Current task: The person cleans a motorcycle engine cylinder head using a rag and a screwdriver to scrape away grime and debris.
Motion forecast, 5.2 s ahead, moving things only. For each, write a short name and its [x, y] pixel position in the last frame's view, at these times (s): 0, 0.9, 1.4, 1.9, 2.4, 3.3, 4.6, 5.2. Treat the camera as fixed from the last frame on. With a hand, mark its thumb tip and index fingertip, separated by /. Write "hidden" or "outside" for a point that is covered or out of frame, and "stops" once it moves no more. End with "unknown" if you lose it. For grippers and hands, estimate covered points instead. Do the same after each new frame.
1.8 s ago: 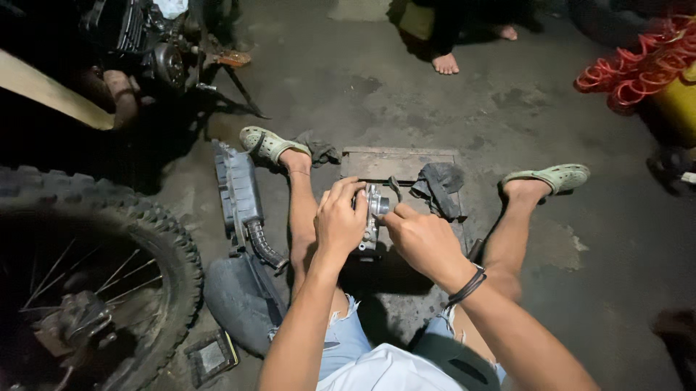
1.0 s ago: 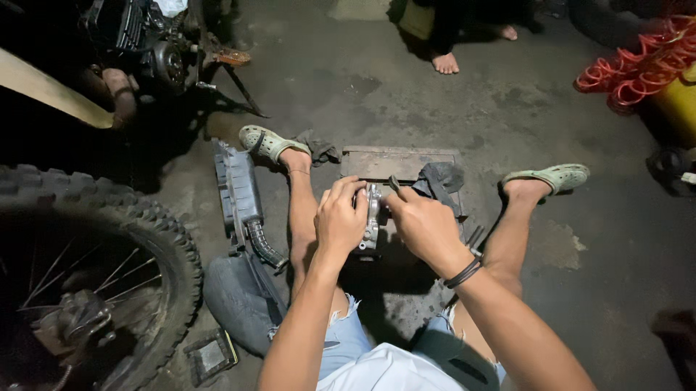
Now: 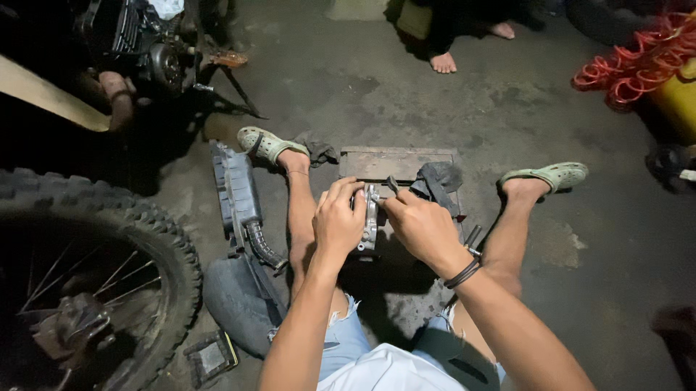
T-handle screwdriver: [440, 225] [439, 228] [435, 232] hidden hidden hidden hidden [448, 241]
right hand: [393, 213]/[394, 215] [394, 214]/[393, 216] [393, 213]/[388, 213] [386, 221]/[388, 218] [388, 221]/[387, 217] [388, 221]/[385, 216] [399, 238]/[391, 227] [401, 246]/[395, 243]

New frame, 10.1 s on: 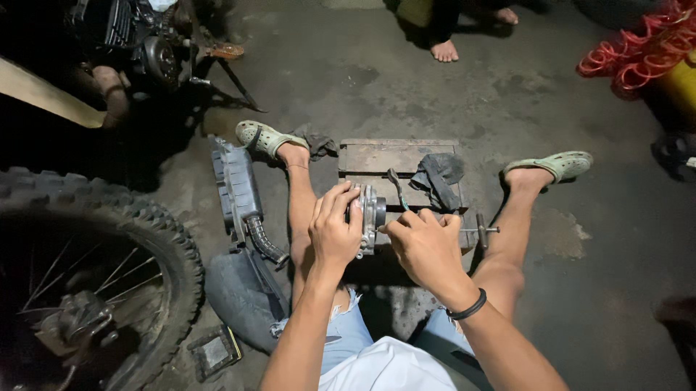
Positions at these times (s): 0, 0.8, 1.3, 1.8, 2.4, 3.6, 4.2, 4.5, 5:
T-handle screwdriver: [444, 229] [445, 230] [444, 232] [444, 233] [444, 232] [439, 229] [438, 226] [435, 218] [434, 217]
right hand: [397, 236]/[400, 243] [396, 230]/[398, 237] [396, 230]/[399, 239] [396, 233]/[400, 239] [395, 229]/[398, 237] [390, 234]/[390, 238] [389, 229]/[390, 234] [387, 227]/[387, 231] [386, 226]/[385, 229]

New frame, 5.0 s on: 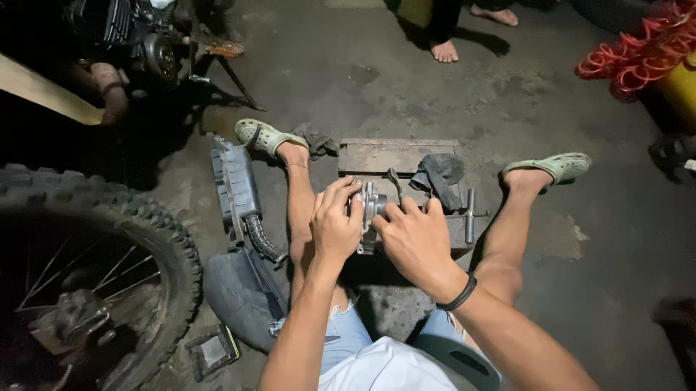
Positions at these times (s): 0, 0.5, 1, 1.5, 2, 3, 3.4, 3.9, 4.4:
T-handle screwdriver: [434, 217] [433, 217] [448, 219] [444, 218] [441, 206] [439, 199] [438, 206] [443, 208] [441, 221]
left hand: [357, 195]/[361, 186] [358, 196]/[361, 185] [357, 193]/[361, 184] [360, 186]/[362, 179] [361, 175]/[361, 174] [363, 168]/[360, 172] [363, 169]/[358, 173] [361, 178]/[359, 177] [361, 182]/[362, 176]
right hand: [386, 226]/[385, 229] [383, 227]/[386, 231] [400, 225]/[400, 223] [396, 218]/[397, 223] [395, 206]/[396, 211] [393, 198]/[392, 201] [391, 196]/[390, 200] [394, 207]/[395, 210] [392, 211]/[393, 217]

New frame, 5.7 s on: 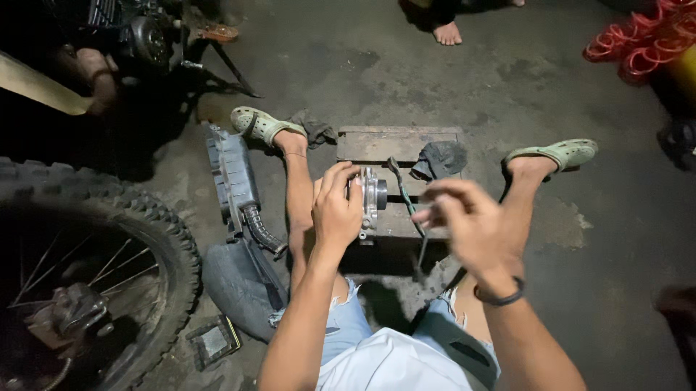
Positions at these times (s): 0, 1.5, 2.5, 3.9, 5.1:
T-handle screwdriver: [423, 245] [429, 256] [429, 252] [425, 230] [416, 278]
right hand: [440, 196]/[430, 190] [381, 218]/[385, 232] [381, 218]/[385, 230] [379, 208]/[392, 228] [382, 242]/[384, 243]

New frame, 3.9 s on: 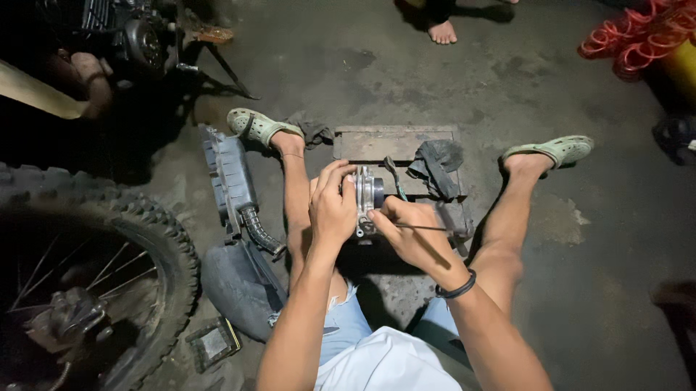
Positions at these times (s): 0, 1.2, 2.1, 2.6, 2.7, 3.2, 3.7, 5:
T-handle screwdriver: [421, 228] [413, 276] [413, 283] [405, 278] [409, 278] [405, 280] [402, 283] [402, 284]
right hand: [374, 207]/[389, 226] [378, 241]/[381, 242] [379, 240]/[382, 246] [370, 241]/[375, 244] stops

